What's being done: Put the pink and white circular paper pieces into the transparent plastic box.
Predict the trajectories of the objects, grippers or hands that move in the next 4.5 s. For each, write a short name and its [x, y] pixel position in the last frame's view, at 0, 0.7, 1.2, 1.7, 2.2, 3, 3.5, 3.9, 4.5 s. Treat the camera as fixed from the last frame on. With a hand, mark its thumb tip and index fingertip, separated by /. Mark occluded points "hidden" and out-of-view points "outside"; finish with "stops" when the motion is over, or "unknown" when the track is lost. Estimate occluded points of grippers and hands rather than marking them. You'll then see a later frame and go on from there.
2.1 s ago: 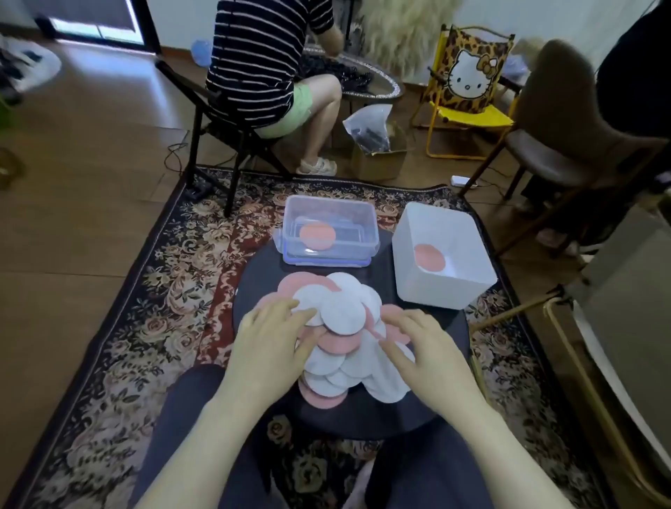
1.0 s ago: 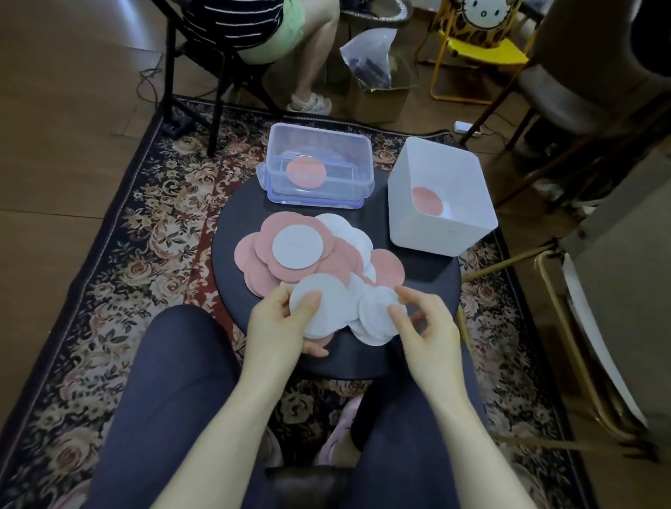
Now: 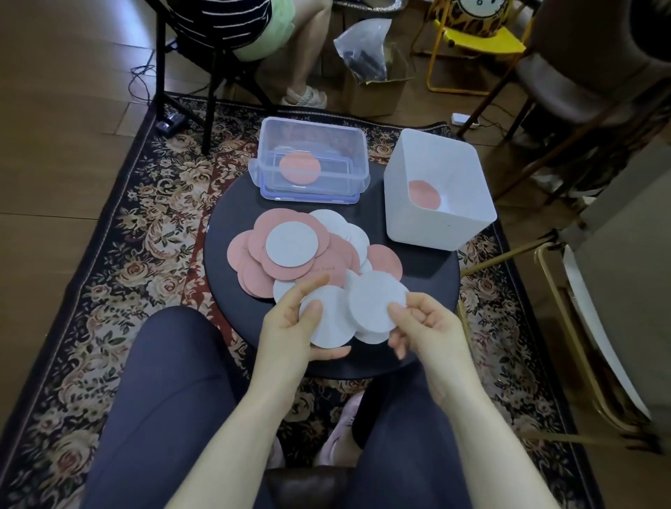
transparent plastic box: [313, 157] [313, 157] [313, 157] [313, 157] [313, 157] [313, 157] [316, 159] [307, 177] [335, 278]
white paper circle: [377, 301] [313, 314] [319, 314] [317, 320] hidden hidden hidden hidden hidden
white paper circle: hidden [392, 303] [416, 300] [353, 315] [362, 333] [352, 266] [365, 274] [410, 222] [374, 266]
left hand: [319, 301]/[329, 275] [303, 306]/[307, 276] [308, 304]/[316, 277] [330, 307]/[330, 279] [341, 335]/[339, 333] [325, 246]/[327, 241] [268, 149]/[259, 158] [246, 172]/[245, 169] [279, 256]/[270, 228]
right hand: [390, 304]/[390, 301] [391, 314]/[408, 286] [425, 311]/[426, 291] [371, 317]/[371, 304] [371, 341]/[367, 329] [371, 274]/[372, 265] [382, 278]/[382, 272] [429, 234]/[437, 233] [386, 260]/[390, 258]

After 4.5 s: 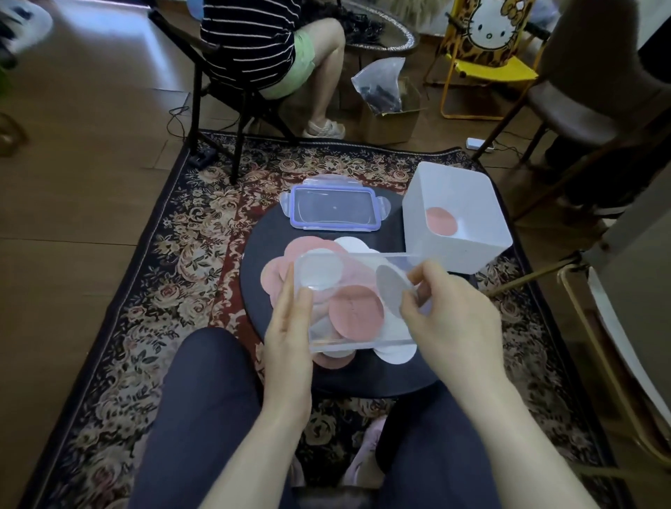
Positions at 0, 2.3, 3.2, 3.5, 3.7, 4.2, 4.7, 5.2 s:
transparent plastic box: [361, 301] [240, 280] [231, 289] [237, 290] [239, 290] [252, 293] [257, 295] [276, 293]
white paper circle: [396, 290] [263, 294] stops
pink paper circle: hidden [348, 293] [383, 295] [382, 298] [368, 282] [353, 269] stops
pair of white paper circles: hidden hidden hidden hidden [368, 320] [376, 315] [384, 316] [397, 337]
left hand: [313, 282]/[303, 256] [155, 275]/[178, 263] [150, 281]/[172, 270] [159, 283]/[179, 268] [160, 284]/[179, 271] [176, 283]/[194, 272] [185, 283]/[199, 273] [203, 279]/[220, 269]
right hand: [408, 285]/[411, 283] [331, 308]/[367, 281] [390, 291]/[387, 289] [388, 294]/[387, 301] [374, 278]/[374, 283] [358, 327]/[382, 295] [387, 319]/[404, 313] [403, 340]/[400, 315]

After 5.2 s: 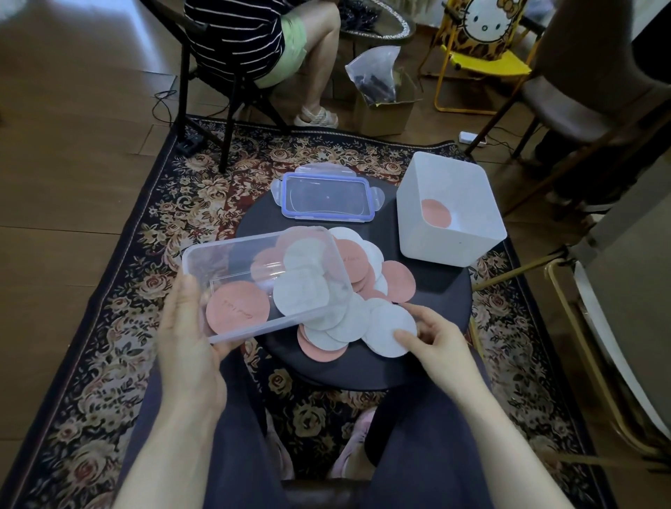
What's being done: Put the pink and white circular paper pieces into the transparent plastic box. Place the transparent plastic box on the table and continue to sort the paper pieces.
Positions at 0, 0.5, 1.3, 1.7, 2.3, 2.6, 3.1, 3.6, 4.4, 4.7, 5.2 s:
transparent plastic box: [266, 283] [270, 287] [281, 291] [322, 303] [346, 311] [348, 314] [366, 311] [511, 308] [476, 304] [488, 326] [463, 307]
pair of white paper circles: [390, 330] [390, 327] [421, 313] [393, 295] [368, 328] [369, 333] [432, 333] stops
left hand: [189, 268]/[207, 258] [193, 268]/[211, 257] [205, 270]/[223, 256] [247, 281]/[257, 260] [282, 285]/[288, 259] [287, 288]/[293, 262] [306, 285]/[311, 268] [361, 319]/[360, 286] [300, 317]/[300, 285] [307, 320]/[309, 289] [302, 319]/[294, 283]
right hand: [395, 333]/[393, 308] [396, 330]/[407, 322] [426, 320]/[428, 315] [402, 291]/[399, 257] [353, 323]/[351, 296] [355, 319]/[342, 299] [381, 352]/[384, 329] [530, 353]/[516, 351] [488, 334]/[484, 336] [468, 344]/[477, 354] [425, 299]/[436, 309]

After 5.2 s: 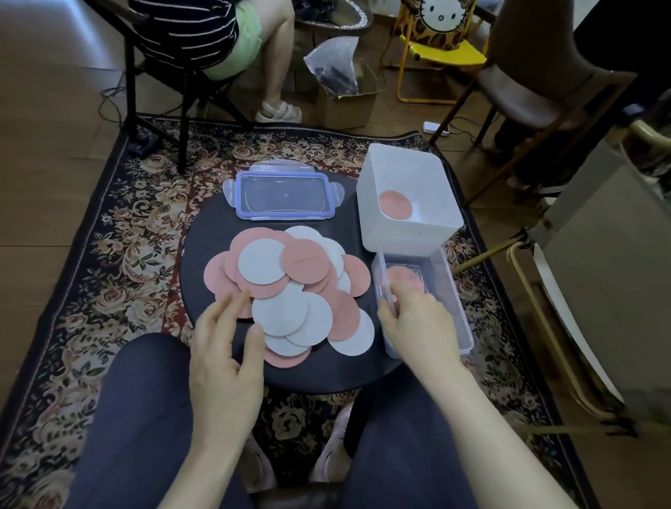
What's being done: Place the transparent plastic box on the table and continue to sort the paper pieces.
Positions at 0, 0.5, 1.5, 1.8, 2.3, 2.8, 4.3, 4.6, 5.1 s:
white paper circle: [280, 309] [280, 309] [294, 338] [246, 340] [238, 342] [233, 346] hidden hidden hidden
white paper circle: [311, 320] [311, 320] [311, 320] [306, 320] [327, 315] [264, 339] [281, 321] [289, 324] [314, 308]
white paper circle: [284, 344] [284, 344] [284, 344] [284, 344] [284, 344] [293, 330] hidden hidden hidden
left hand: [256, 327]/[248, 289] [246, 322]/[241, 287] [294, 334]/[288, 322] [241, 331]/[246, 328] [234, 339]/[237, 322] [242, 337]/[236, 323] [273, 325]/[279, 308] [274, 327]/[271, 309] [293, 315]/[298, 309]
right hand: [386, 294]/[397, 303] [374, 295]/[383, 281] [298, 344]/[287, 341] [297, 328]/[319, 294] [325, 317]/[331, 304] [293, 330]/[306, 349] [308, 321]/[292, 302] [298, 332]/[288, 318] [336, 311]/[333, 301]

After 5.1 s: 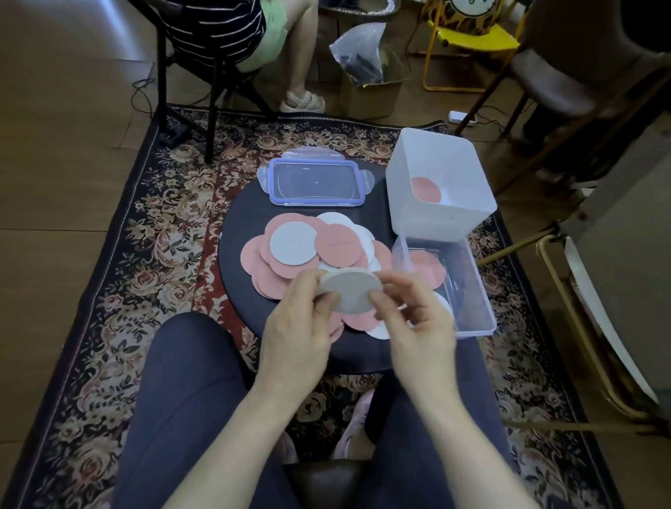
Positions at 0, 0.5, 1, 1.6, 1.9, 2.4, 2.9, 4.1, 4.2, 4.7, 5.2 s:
pink paper circle: [339, 245] [339, 245] [339, 245] [339, 245] [339, 245] [339, 245] [339, 245] [342, 251] [346, 248] [310, 311] [313, 313]
white paper circle: [350, 290] [446, 309] [433, 311] stops
pink paper circle: hidden [322, 309] [322, 309] [322, 309] [322, 309] [315, 310] [298, 314] hidden hidden hidden hidden
pink paper circle: [362, 318] [362, 318] [362, 318] [362, 318] [362, 318] [353, 303] [351, 315] [283, 311] [284, 310] hidden hidden
left hand: [331, 295]/[335, 290] [414, 333]/[433, 324] [424, 323]/[425, 326] [342, 310]/[318, 279] [327, 325]/[285, 300] [305, 303]/[301, 308] [284, 310]/[280, 288] [283, 306]/[277, 283] [283, 303]/[281, 282] [297, 303]/[297, 282] [288, 313]/[291, 276]
right hand: [372, 293]/[373, 282] [455, 296]/[455, 293] [454, 297]/[441, 290] [382, 316]/[380, 289] [337, 325]/[342, 294] [356, 316]/[353, 283] [345, 323]/[370, 280] [347, 250]/[355, 231] [354, 247]/[353, 245] [328, 309]/[320, 299] [333, 315]/[321, 297]

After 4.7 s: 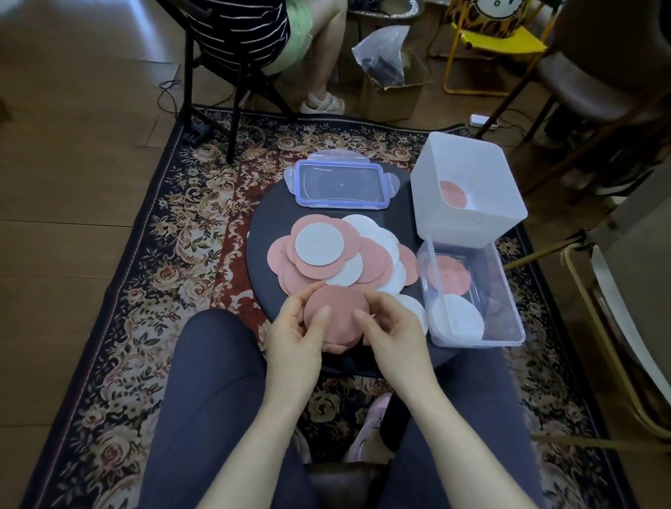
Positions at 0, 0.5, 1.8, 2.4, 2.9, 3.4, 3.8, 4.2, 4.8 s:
pink paper circle: [337, 313] [340, 315] [453, 269] stops
pink paper circle: [350, 307] [350, 307] [350, 307] [350, 307] [350, 307] [347, 310] [334, 308] [280, 313] [274, 312]
left hand: [324, 304]/[325, 283] [315, 314]/[318, 277] [455, 339]/[456, 338] [456, 340]/[459, 338] [449, 339]/[451, 312] [352, 334]/[319, 299] [318, 302]/[317, 297] [262, 308]/[259, 300] [261, 303]/[261, 288]
right hand: [354, 312]/[348, 301] [359, 318]/[349, 299] [469, 281]/[479, 285] [459, 290]/[459, 287] [496, 300]/[488, 285] [375, 331]/[366, 305] [362, 325]/[361, 292] [332, 352]/[341, 326] [316, 261]/[318, 234]

